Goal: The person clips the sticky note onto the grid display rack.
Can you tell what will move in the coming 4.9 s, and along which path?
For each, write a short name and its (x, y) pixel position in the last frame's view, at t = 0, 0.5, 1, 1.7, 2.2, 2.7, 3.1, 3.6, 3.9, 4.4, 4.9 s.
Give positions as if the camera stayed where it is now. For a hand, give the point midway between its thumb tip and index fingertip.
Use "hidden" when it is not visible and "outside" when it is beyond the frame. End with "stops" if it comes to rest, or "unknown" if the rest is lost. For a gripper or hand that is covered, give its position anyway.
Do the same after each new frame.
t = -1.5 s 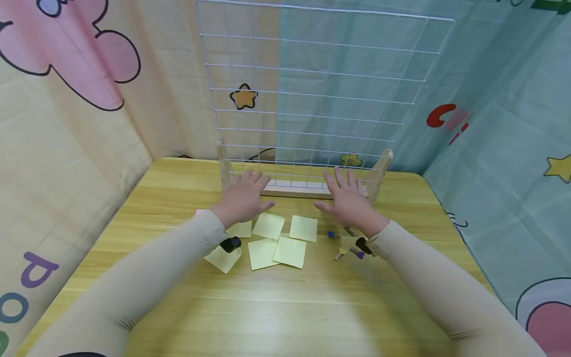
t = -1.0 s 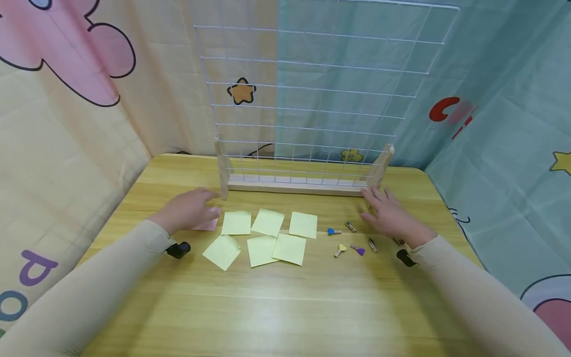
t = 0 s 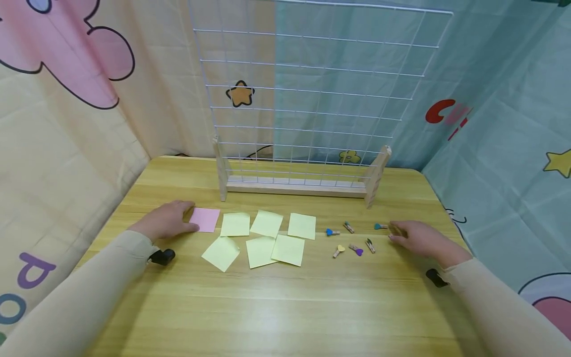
pink sticky note: (204, 220) (204, 220) (205, 220) (204, 222) (206, 218) (213, 203) (220, 195) (230, 190) (234, 183) (239, 169) (243, 162)
wooden clip with red heart: (393, 234) (393, 236) (392, 237) (392, 234) (388, 228) (373, 214) (362, 201) (348, 194) (336, 186) (321, 181) (316, 170)
left hand: (193, 217) (197, 219) (198, 219) (198, 216) (200, 207) (202, 194) (206, 187) (216, 181) (220, 173) (224, 160) (229, 153)
right hand: (389, 231) (389, 240) (388, 240) (391, 241) (386, 231) (373, 215) (360, 200) (346, 193) (333, 185) (318, 183) (314, 172)

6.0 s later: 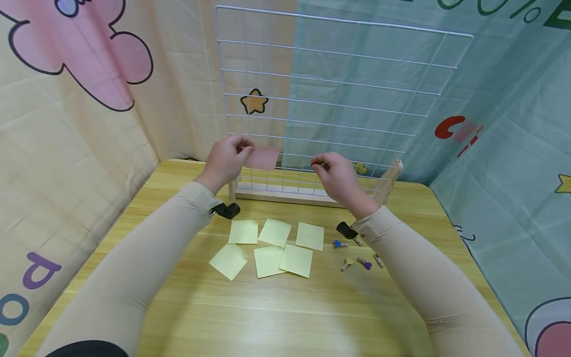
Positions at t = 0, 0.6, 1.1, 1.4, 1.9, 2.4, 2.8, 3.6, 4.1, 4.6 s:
pink sticky note: (261, 158) (265, 150) (269, 139) (271, 135) stops
wooden clip with red heart: (314, 165) (304, 151) (293, 133) (286, 124) (280, 117) (277, 118) stops
left hand: (250, 147) (252, 139) (256, 128) (257, 123) (259, 120) (261, 121) (261, 121) (261, 122) (258, 122) (251, 131)
right hand: (310, 164) (304, 150) (292, 130) (284, 121) (278, 113) (276, 115) (274, 114) (272, 116) (273, 117) (289, 141)

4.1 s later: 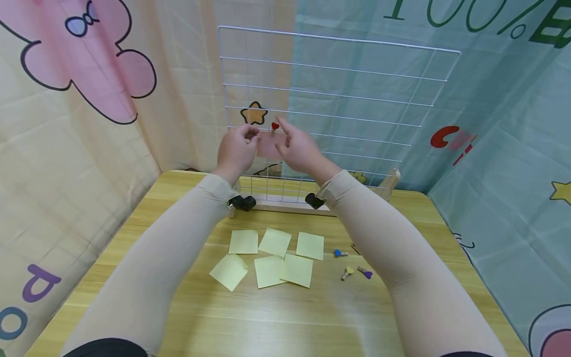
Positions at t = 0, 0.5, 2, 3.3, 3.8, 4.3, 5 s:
left hand: (258, 133) (251, 142) (248, 203) (239, 228) (240, 234) (236, 241) (236, 243)
right hand: (273, 128) (288, 151) (351, 211) (379, 234) (379, 242) (377, 247) (378, 249)

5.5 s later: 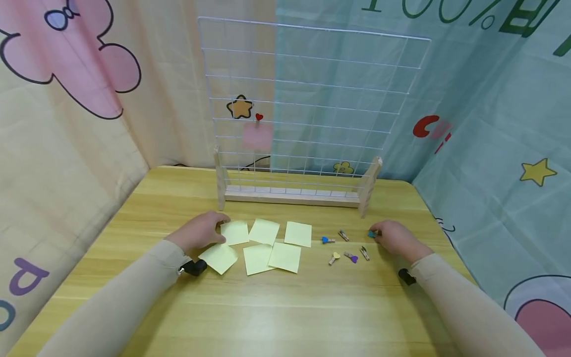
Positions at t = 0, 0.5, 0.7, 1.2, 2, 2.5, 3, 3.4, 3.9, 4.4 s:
yellow sticky note: (235, 232) (231, 233) (224, 231) (224, 206) (251, 168) (259, 157) (270, 151) (273, 148) (277, 144) (282, 142)
wooden clip with teal heart: (374, 234) (373, 226) (368, 219) (349, 202) (319, 163) (312, 151) (307, 141) (305, 137) (301, 133) (297, 127)
left hand: (225, 232) (219, 230) (215, 223) (211, 196) (236, 158) (246, 144) (258, 138) (262, 134) (266, 130) (271, 126)
right hand: (371, 237) (369, 229) (364, 222) (347, 202) (319, 163) (311, 150) (306, 139) (305, 136) (300, 131) (296, 124)

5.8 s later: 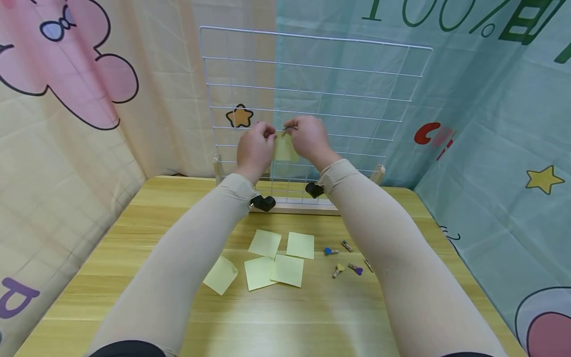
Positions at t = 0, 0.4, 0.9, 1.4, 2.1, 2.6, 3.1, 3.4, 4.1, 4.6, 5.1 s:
left hand: (273, 132) (272, 132) (271, 131) (271, 131) (272, 132) (269, 135) (262, 160) (260, 185) (258, 213) (256, 221) (254, 227)
right hand: (284, 126) (280, 124) (279, 125) (281, 126) (281, 129) (294, 136) (326, 170) (338, 192) (346, 214) (343, 222) (343, 232)

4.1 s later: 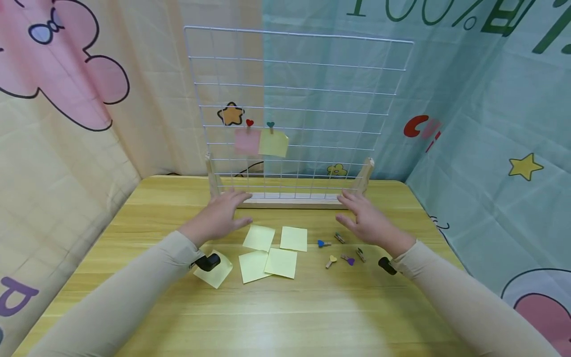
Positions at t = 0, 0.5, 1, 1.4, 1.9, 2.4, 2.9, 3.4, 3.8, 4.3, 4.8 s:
yellow sticky note: (259, 238) (259, 238) (259, 238) (259, 238) (259, 238) (260, 238) (260, 239) (258, 237) (260, 226) (258, 221) (257, 218)
small wooden clip with metal spring: (340, 238) (340, 238) (340, 238) (340, 238) (340, 238) (340, 237) (343, 234) (342, 229) (338, 226) (335, 224) (337, 221)
left hand: (250, 208) (248, 216) (247, 222) (251, 229) (252, 235) (253, 239) (254, 239) (251, 231) (252, 221) (252, 212) (251, 210)
right hand: (336, 207) (334, 215) (334, 225) (335, 235) (334, 239) (333, 240) (337, 235) (337, 229) (334, 230) (332, 226) (332, 223)

